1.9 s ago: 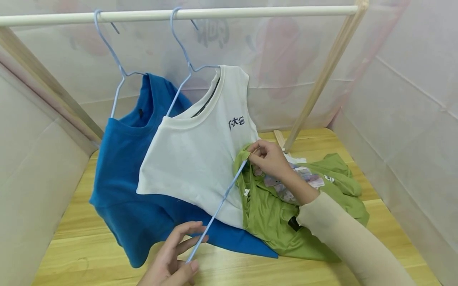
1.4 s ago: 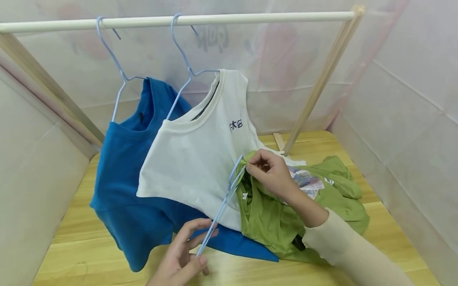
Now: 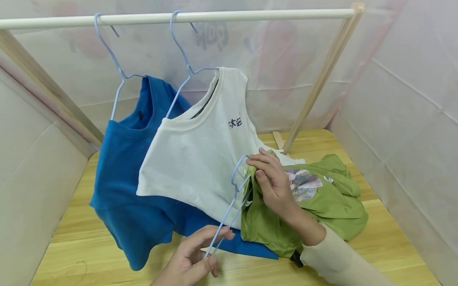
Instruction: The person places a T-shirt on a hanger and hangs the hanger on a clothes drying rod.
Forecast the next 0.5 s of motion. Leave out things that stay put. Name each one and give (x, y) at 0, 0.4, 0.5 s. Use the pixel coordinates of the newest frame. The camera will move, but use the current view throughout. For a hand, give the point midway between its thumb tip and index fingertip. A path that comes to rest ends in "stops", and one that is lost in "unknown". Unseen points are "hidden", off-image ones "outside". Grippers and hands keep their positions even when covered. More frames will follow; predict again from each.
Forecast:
right hand: (256, 168) (247, 181) (247, 181)

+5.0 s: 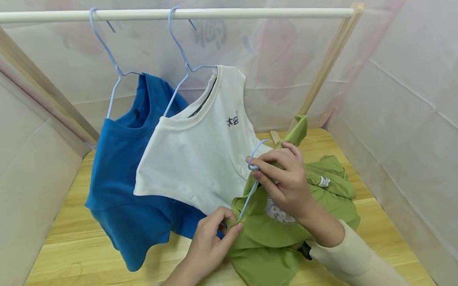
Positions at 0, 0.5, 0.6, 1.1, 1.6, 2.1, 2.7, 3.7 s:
green T-shirt with print: (290, 226) (287, 227) (287, 227) (284, 230) (286, 220) (283, 215) (280, 212) (280, 211)
light blue wire hanger: (256, 181) (250, 187) (250, 187) (238, 186) (239, 185) (238, 187) (236, 199) (239, 177)
left hand: (241, 228) (248, 214) (248, 209) (246, 190) (244, 185) (239, 189) (236, 202) (237, 214)
right hand: (255, 171) (247, 177) (247, 176) (241, 184) (254, 167) (255, 152) (263, 131) (257, 152)

